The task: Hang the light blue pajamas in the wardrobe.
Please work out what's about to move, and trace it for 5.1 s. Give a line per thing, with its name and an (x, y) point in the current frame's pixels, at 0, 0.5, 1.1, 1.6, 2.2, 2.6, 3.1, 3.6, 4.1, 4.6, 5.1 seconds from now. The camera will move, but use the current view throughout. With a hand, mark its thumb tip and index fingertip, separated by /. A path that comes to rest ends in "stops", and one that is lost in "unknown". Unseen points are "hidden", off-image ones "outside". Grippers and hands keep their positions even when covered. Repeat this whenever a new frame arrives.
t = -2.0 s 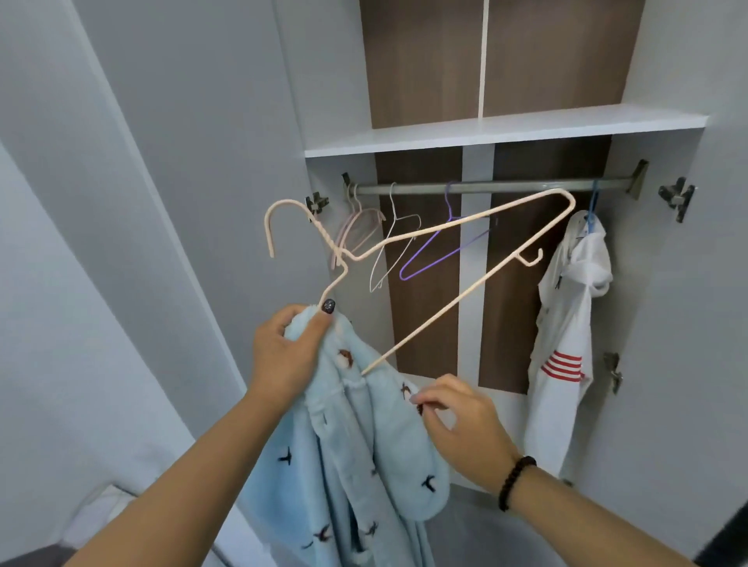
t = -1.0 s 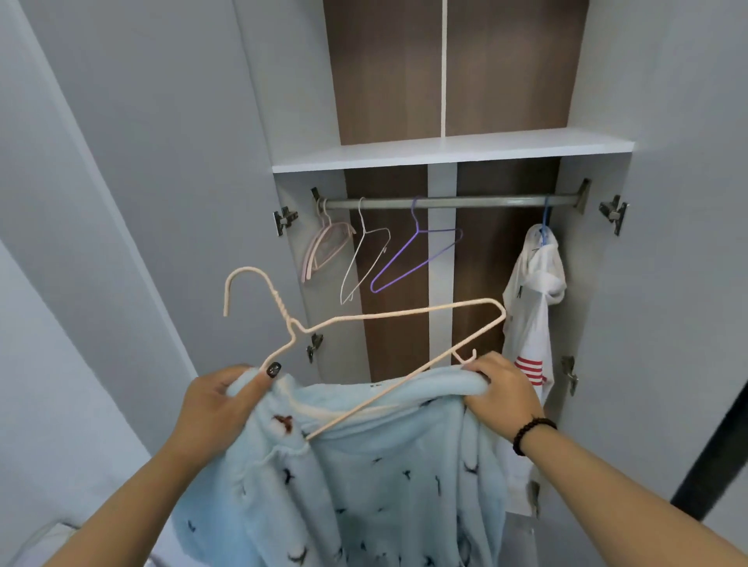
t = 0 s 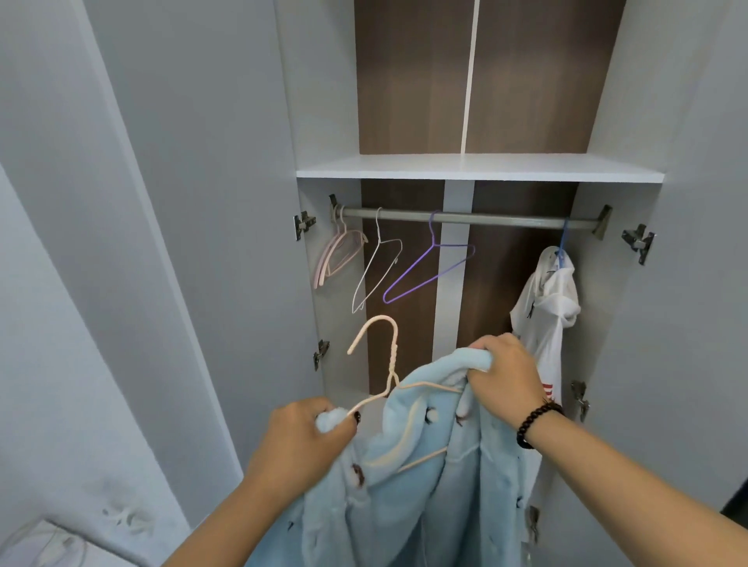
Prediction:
light blue fleece pajama top: (409, 479) (399, 453) (354, 451) (431, 401) (516, 350) (505, 328) (492, 304) (512, 286) (520, 296) (511, 296) (517, 293)
peach clothes hanger: (394, 392) (383, 346) (360, 345) (433, 317) (516, 287) (516, 273) (512, 253) (522, 233) (521, 243) stops
left hand: (351, 414)/(328, 439) (345, 382)/(319, 399) (317, 351)/(301, 360) (430, 315)/(414, 315) (501, 290)/(494, 270) (500, 294)/(494, 286) (491, 281)/(488, 289) (500, 253)/(501, 244) (504, 274)/(506, 267) (498, 290)/(506, 283) (514, 275)/(498, 275)
right hand: (476, 365)/(465, 360) (419, 354)/(421, 312) (407, 361)/(412, 355) (462, 334)/(470, 338) (538, 304)/(538, 313) (532, 289)/(536, 297) (522, 261)/(527, 270) (533, 240)/(541, 248) (526, 254)/(536, 261) (533, 277)/(520, 256) (517, 260)/(521, 264)

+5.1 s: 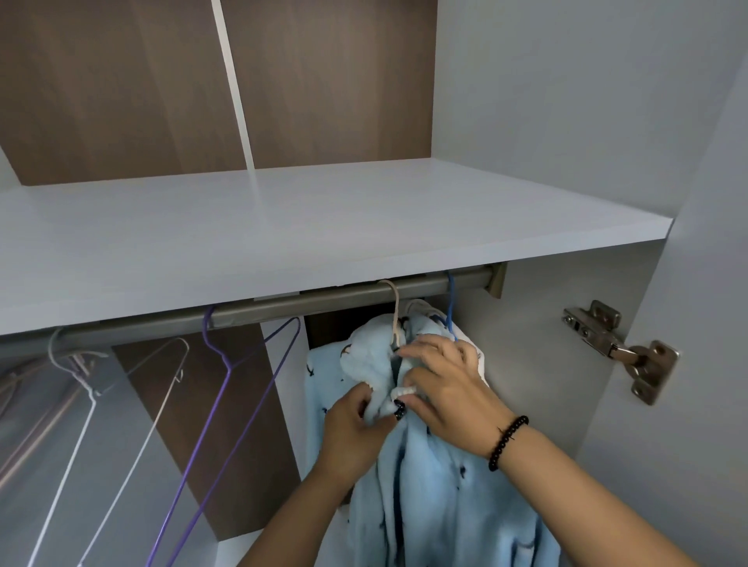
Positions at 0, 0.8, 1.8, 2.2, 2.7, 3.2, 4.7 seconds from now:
light blue fleece pajama top: (421, 468) (385, 460) (415, 487) (412, 478) (413, 471) (422, 466) (413, 467)
left hand: (399, 410)/(372, 422) (362, 426)/(363, 425) (359, 425)/(368, 424) (363, 433)/(366, 428) (371, 433)/(376, 420) (380, 423)/(388, 416) (392, 399)/(391, 407)
right hand: (402, 395)/(408, 393) (369, 398)/(376, 401) (384, 410)/(371, 405) (382, 406)/(374, 406) (380, 405)/(370, 405) (394, 409)/(383, 405) (412, 395)/(408, 410)

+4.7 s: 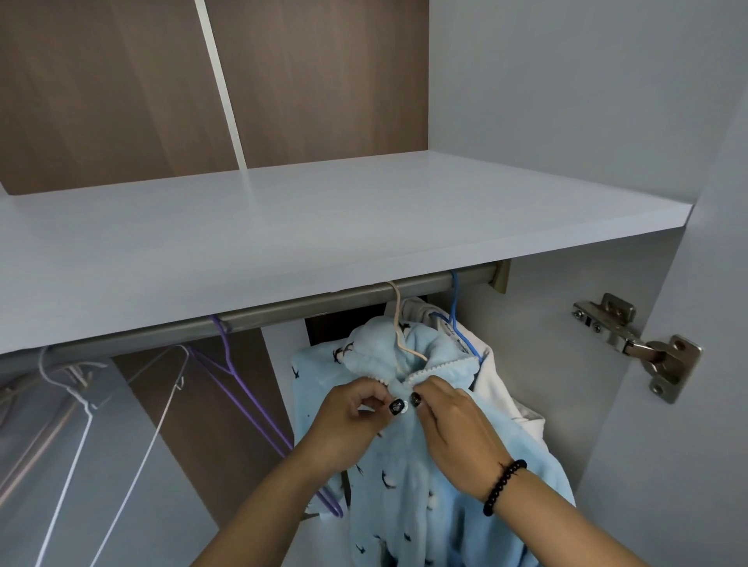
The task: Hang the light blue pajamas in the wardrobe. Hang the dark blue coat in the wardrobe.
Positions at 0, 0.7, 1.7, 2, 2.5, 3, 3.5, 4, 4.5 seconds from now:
light blue fleece pajama top: (421, 474) (417, 449) (439, 471) (443, 486) (432, 488) (414, 501) stops
left hand: (397, 403)/(396, 411) (394, 433)/(400, 432) (442, 436)/(432, 421) (428, 456)/(430, 460) (414, 491)/(421, 458) outside outside unknown
right hand: (417, 398)/(414, 414) (417, 450)/(433, 472) (463, 426)/(453, 419) (463, 441)/(453, 434) (476, 471)/(453, 448) outside outside unknown

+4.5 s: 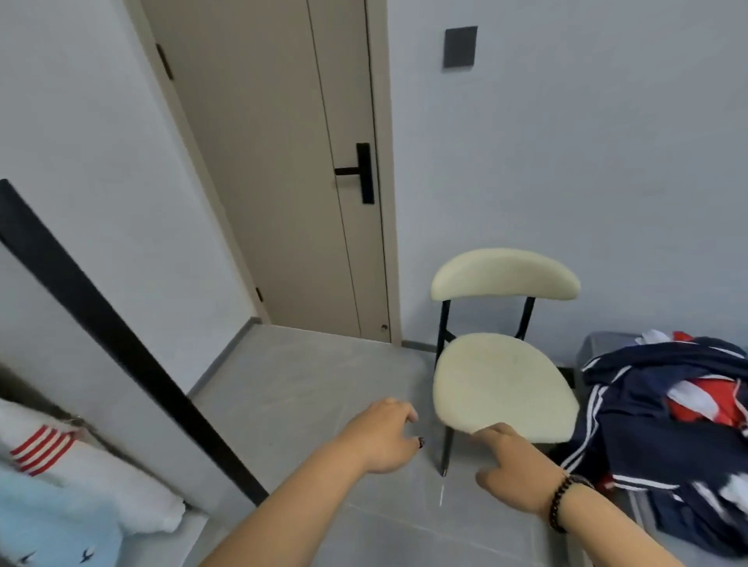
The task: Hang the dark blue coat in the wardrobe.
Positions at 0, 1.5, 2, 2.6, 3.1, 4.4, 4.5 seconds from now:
navy pants with double white stripes: (631, 427) (631, 427) (631, 427) (650, 439) (676, 374) (584, 291) (573, 288)
left hand: (421, 434)/(418, 411) (584, 334)/(583, 334) (623, 371)/(626, 375) (631, 394)/(634, 396) (671, 368)/(656, 338) (566, 250)/(561, 251) (567, 265)/(541, 258)
right hand: (477, 471)/(466, 437) (625, 365)/(624, 361) (664, 408)/(665, 409) (683, 420)/(675, 420) (690, 354)/(687, 352) (644, 311)/(639, 315) (632, 297)/(629, 302)

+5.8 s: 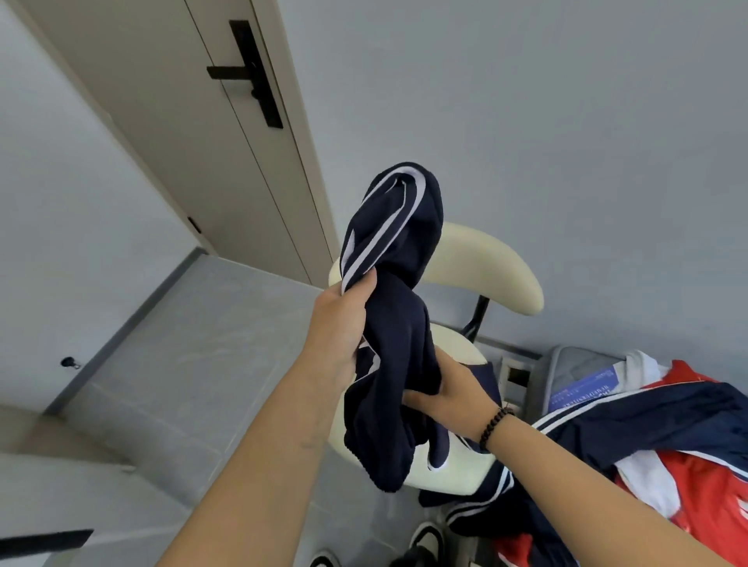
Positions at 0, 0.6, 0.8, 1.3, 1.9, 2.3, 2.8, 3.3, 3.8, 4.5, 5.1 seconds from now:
navy pants with double white stripes: (392, 333) (480, 403) (482, 398) (486, 398) (382, 381) (382, 381) (382, 381) (382, 381) (382, 381) (382, 381) hidden
dark blue and white coat: outside outside outside outside outside outside outside (681, 471) outside hidden hidden
left hand: (375, 268)/(386, 272) (449, 369)/(447, 372) (447, 345)/(450, 349) (508, 437)/(508, 421) (595, 547)/(603, 546) (592, 537)/(597, 532) (621, 510)/(610, 485) (505, 356)/(524, 364) (333, 390)/(355, 389) outside outside
right hand: (398, 390)/(400, 359) (509, 344)/(523, 364) (537, 414)/(537, 399) (603, 526)/(602, 517) outside outside (650, 454)/(654, 443) (574, 384)/(609, 347) (453, 459)/(467, 472) outside unknown

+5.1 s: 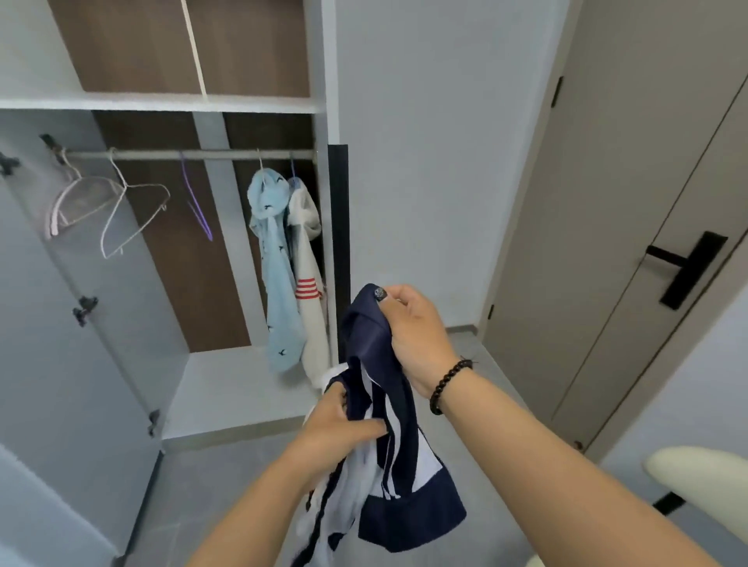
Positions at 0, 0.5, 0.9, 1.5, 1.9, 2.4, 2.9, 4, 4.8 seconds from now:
dark blue and white coat: (380, 438) (388, 358) (368, 351) (261, 352) (88, 440) outside (147, 329) (180, 288) (84, 247)
left hand: (390, 427)/(380, 394) (352, 284)/(356, 284) (347, 278)/(350, 282) (242, 340)/(262, 340) (85, 292)/(137, 331) (35, 270)/(46, 324) (172, 358)/(160, 363) (188, 268)/(196, 239) (104, 293)/(98, 287)
right hand: (376, 293)/(367, 304) (377, 392)/(368, 361) (367, 324)/(358, 333) (310, 227)/(281, 242) (232, 296)/(224, 296) (120, 371)/(119, 362) (168, 268)/(161, 260) (214, 292)/(204, 251) (146, 217)/(135, 223)

